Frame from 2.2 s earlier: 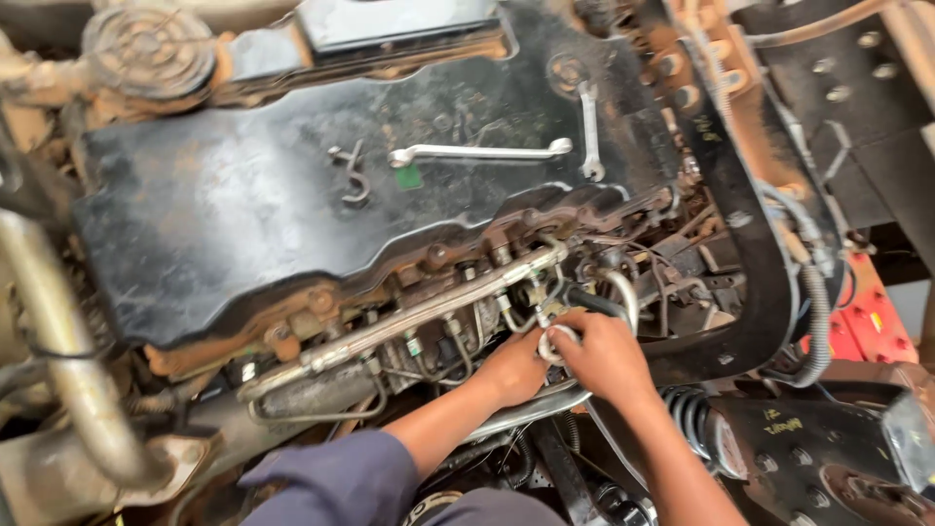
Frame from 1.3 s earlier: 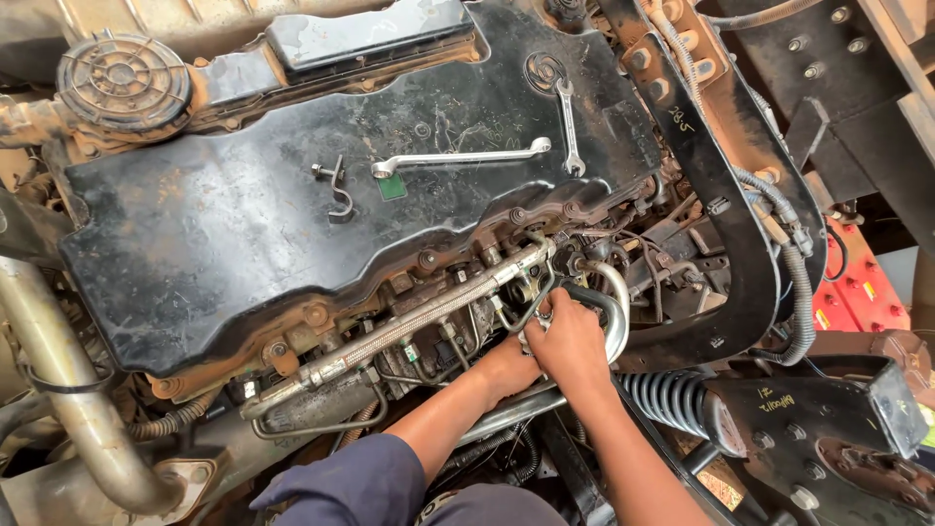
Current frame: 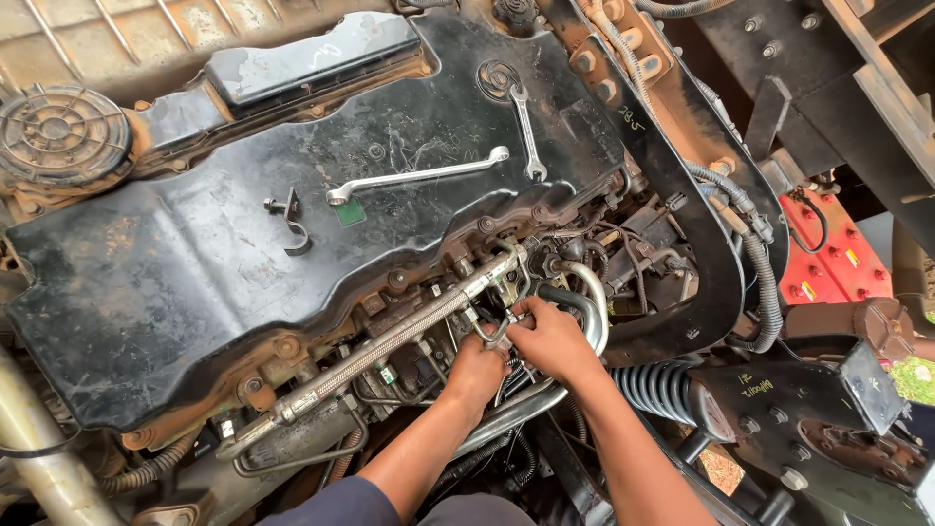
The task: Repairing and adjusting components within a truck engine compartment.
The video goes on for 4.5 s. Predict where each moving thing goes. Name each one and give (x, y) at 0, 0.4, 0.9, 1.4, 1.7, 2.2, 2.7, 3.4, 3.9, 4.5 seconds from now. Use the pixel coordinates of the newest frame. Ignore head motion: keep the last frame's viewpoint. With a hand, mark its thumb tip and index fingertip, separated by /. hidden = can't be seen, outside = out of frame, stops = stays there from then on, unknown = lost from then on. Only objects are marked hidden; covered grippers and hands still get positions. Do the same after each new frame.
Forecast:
white thread seal tape roll: (523, 319) (524, 317) (524, 315) (568, 304) (572, 308) (570, 318) (514, 327) hidden hidden hidden
left hand: (502, 346)/(507, 333) (505, 334)/(503, 323) (516, 333)/(518, 313) (512, 329)/(525, 323) (518, 328)/(530, 329) (529, 336)/(536, 337) stops
right hand: (508, 331)/(521, 310) (527, 319)/(522, 308) (530, 304)/(527, 308) (557, 286)/(552, 291) (555, 290)/(557, 295) (556, 329)/(563, 328) (519, 321)/(514, 314) (537, 315)/(548, 303) (505, 319)/(499, 313) (516, 314)/(532, 305)

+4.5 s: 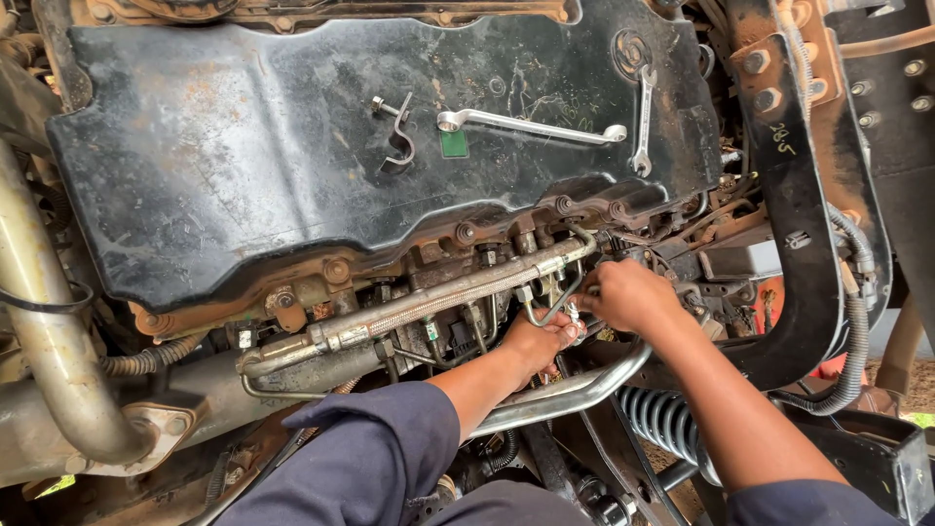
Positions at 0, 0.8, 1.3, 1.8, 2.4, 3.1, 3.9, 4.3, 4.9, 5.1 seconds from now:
white thread seal tape roll: hidden hidden hidden (591, 295) (637, 280) (614, 292) (590, 304) (593, 310) (596, 297) (597, 293)
right hand: (575, 304)/(590, 300) (595, 305)/(572, 298) (590, 316)/(568, 317) (576, 308)/(571, 294) (597, 319)/(596, 307) (579, 325)/(568, 310) (573, 307)/(574, 305) (576, 301)/(569, 307) (588, 311)/(593, 316) (595, 313)/(598, 310)

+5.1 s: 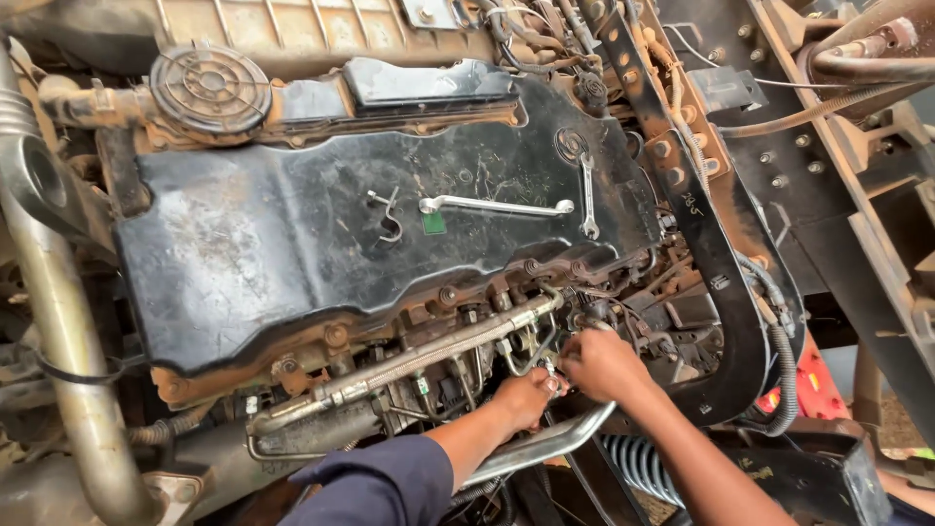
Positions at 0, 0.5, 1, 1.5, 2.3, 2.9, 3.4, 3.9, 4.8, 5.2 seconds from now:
white thread seal tape roll: (564, 348) (564, 337) (566, 341) (568, 344) (565, 356) (582, 358) (580, 337) (577, 317) (637, 364) (649, 359)
right hand: (564, 367)/(568, 365) (563, 376)/(554, 368) (570, 373)/(550, 361) (553, 358)/(553, 338) (555, 356)/(561, 343) (576, 359)/(574, 349) (565, 370)/(550, 357) (565, 365)/(548, 350) (588, 382)/(595, 374) (606, 384)/(605, 378)

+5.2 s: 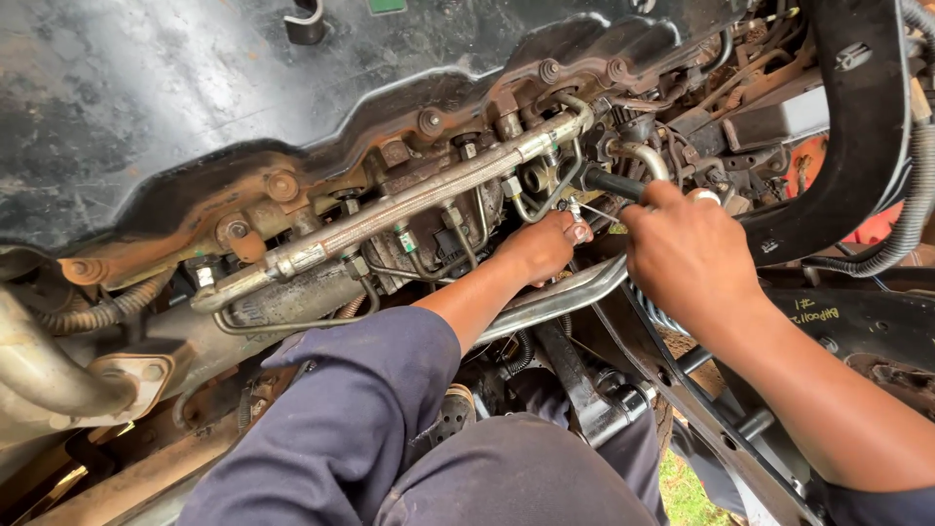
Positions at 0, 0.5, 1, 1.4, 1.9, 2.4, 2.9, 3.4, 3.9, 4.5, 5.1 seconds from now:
white thread seal tape roll: (703, 202) hidden hidden hidden (596, 150) (588, 182) (584, 181) hidden hidden hidden (632, 165)
left hand: (583, 228)/(582, 239) (584, 229)/(571, 235) (586, 225)/(577, 235) (581, 223)/(584, 235) (580, 228)/(580, 234) (581, 225)/(577, 229) (580, 226)/(576, 228) (580, 226)/(576, 232) (582, 224)/(576, 231) (567, 260)/(585, 247) (578, 232)/(571, 237)
right hand: (637, 238)/(637, 230) (585, 219)/(570, 208) (573, 190)/(572, 183) (619, 203)/(618, 197) (575, 225)/(560, 211) (568, 198)/(562, 187) (557, 199)/(562, 183) (569, 188)/(585, 189) (587, 215)/(590, 210) (615, 222)/(611, 227) (580, 216)/(567, 167)

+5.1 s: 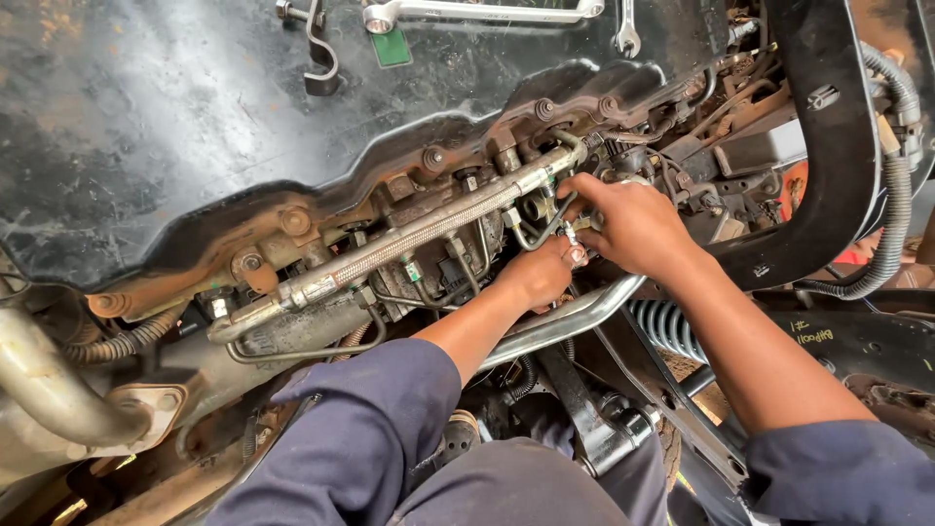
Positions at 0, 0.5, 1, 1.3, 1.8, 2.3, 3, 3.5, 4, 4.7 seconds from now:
white thread seal tape roll: (631, 186) (591, 227) (619, 214) (627, 217) (644, 222) (644, 225) (651, 205) (664, 208) (598, 185) (573, 189)
left hand: (580, 250)/(573, 254) (573, 260)/(573, 259) (579, 252)/(578, 254) (581, 251)/(577, 260) (568, 249)/(555, 239) (604, 244)/(602, 212) (598, 237)/(596, 236) (592, 250)/(588, 250) (543, 227)/(550, 204) (535, 222)/(532, 223)
right hand: (581, 235)/(568, 188) (578, 230)/(569, 215) (581, 216)/(592, 206) (559, 234)/(580, 226) (623, 249)/(611, 191) (661, 228)/(640, 215) (679, 197)/(654, 189) (672, 217)/(663, 186) (604, 195)/(606, 175) (578, 198)/(580, 175)

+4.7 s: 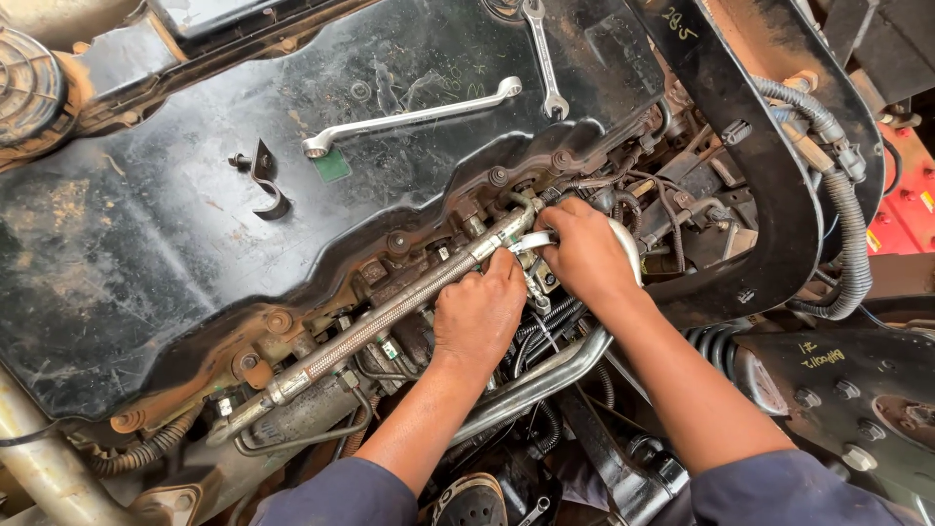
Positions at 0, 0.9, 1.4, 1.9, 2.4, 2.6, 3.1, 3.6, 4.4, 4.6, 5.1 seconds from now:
white thread seal tape roll: (536, 240) hidden hidden hidden hidden hidden (515, 263) (524, 260) (543, 236) stops
left hand: (501, 281)/(498, 282) (501, 278)/(506, 245) (499, 281)/(504, 248) (507, 276)/(507, 248) (499, 279)/(508, 233) (502, 283)/(511, 235) (507, 296)/(511, 236) (504, 290)/(514, 242) (502, 290)/(506, 236) (503, 295)/(512, 236) (503, 296)/(514, 240)
right hand: (543, 248)/(540, 226) (528, 251)/(533, 236) (521, 263)/(532, 249) (518, 266)/(532, 237) (520, 261)/(532, 239) (522, 258)/(527, 241) (521, 257)/(527, 245) (525, 254)/(534, 237) (538, 238)/(527, 235) (537, 239)/(525, 237) (540, 236)/(535, 226)

